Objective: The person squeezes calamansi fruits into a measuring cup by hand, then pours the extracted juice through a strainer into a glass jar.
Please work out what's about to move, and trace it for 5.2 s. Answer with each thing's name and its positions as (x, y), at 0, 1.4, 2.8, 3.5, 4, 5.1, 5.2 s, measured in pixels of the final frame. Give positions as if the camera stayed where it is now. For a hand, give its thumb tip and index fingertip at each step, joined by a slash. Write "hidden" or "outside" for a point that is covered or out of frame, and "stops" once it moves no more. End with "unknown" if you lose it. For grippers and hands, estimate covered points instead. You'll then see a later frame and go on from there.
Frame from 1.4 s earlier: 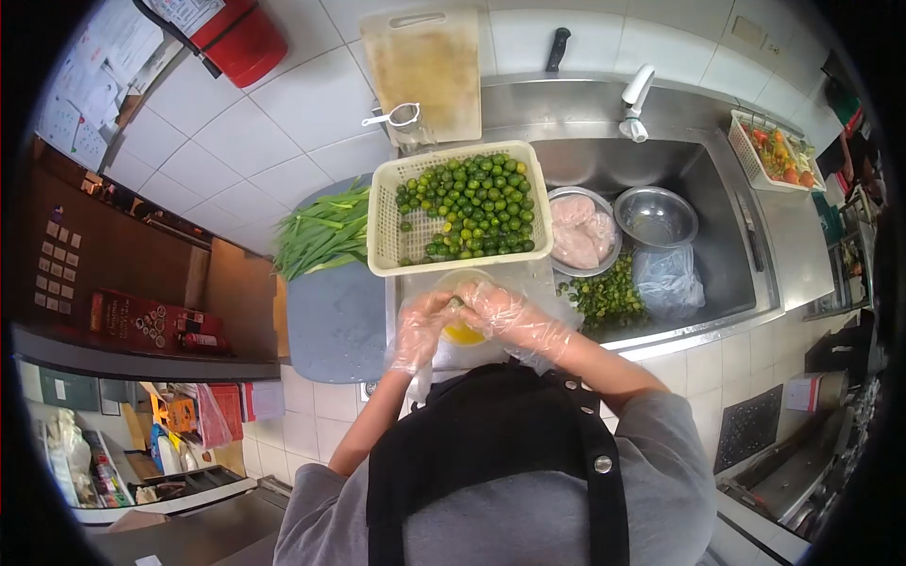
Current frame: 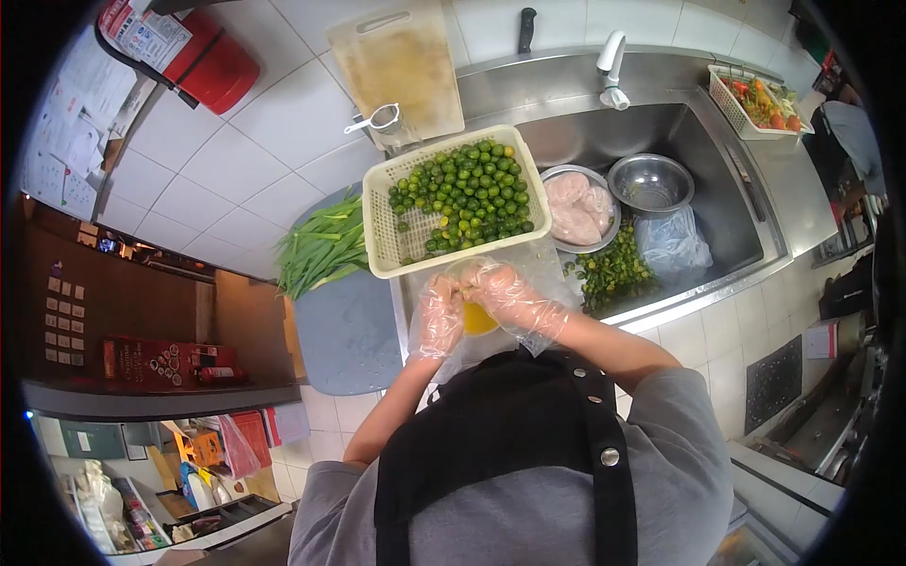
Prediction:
right hand: (467, 286)/(464, 286) (487, 282)/(486, 282) (468, 298)/(472, 295) (456, 291)/(440, 281) (461, 289)/(450, 276) (467, 299)/(469, 292) (469, 302)/(470, 296)

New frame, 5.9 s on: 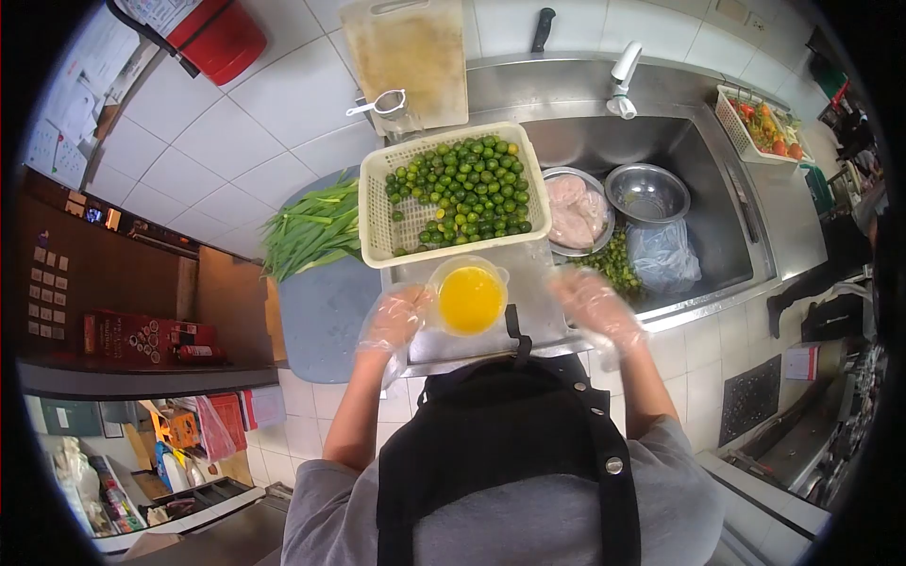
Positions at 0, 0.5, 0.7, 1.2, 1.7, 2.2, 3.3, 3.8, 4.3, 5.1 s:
clear plastic measuring cup: (469, 297) (469, 297) (480, 290) (488, 297) (448, 148) (414, 84) stops
left hand: (428, 296)/(423, 294) (453, 312)/(457, 305) (469, 331)/(480, 316) (401, 321)/(386, 308) (400, 336)/(378, 319) (397, 337)/(378, 319) (419, 347)/(405, 326) (412, 341)/(399, 322) stops
right hand: (565, 288)/(566, 272) (497, 331)/(497, 327) (503, 322)/(497, 328) (531, 287)/(531, 298) (520, 95)/(523, 111) (440, 41)/(454, 55) (415, 43)/(434, 47) (421, 46)/(428, 41) (413, 37)/(426, 39) (409, 40)/(426, 43)

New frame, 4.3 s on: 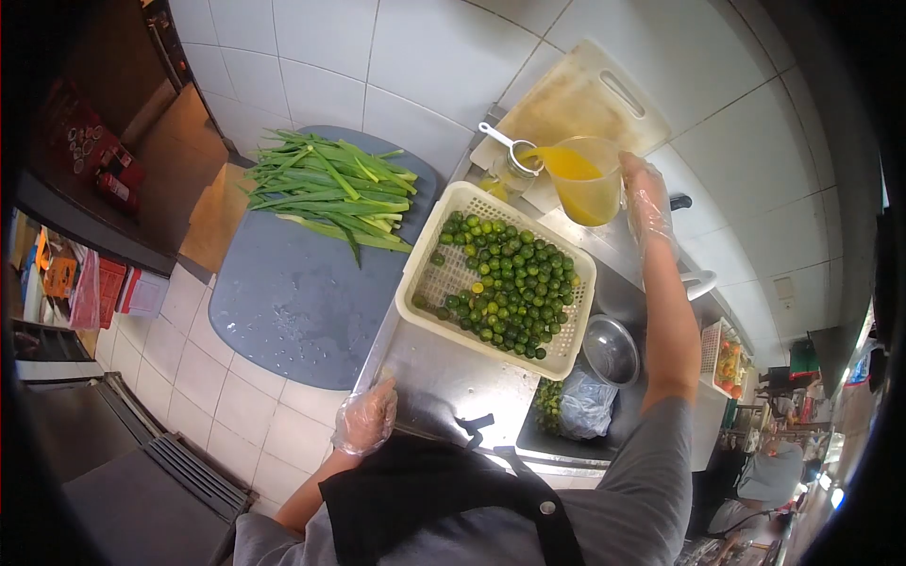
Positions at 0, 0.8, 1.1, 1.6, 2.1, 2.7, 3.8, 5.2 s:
right hand: (626, 152)/(621, 153) (620, 149)/(618, 156) (620, 145)/(619, 160) (620, 148)/(622, 157) (625, 144)/(622, 154) (625, 144)/(621, 155) (627, 142)/(627, 155) (639, 159)/(641, 178)

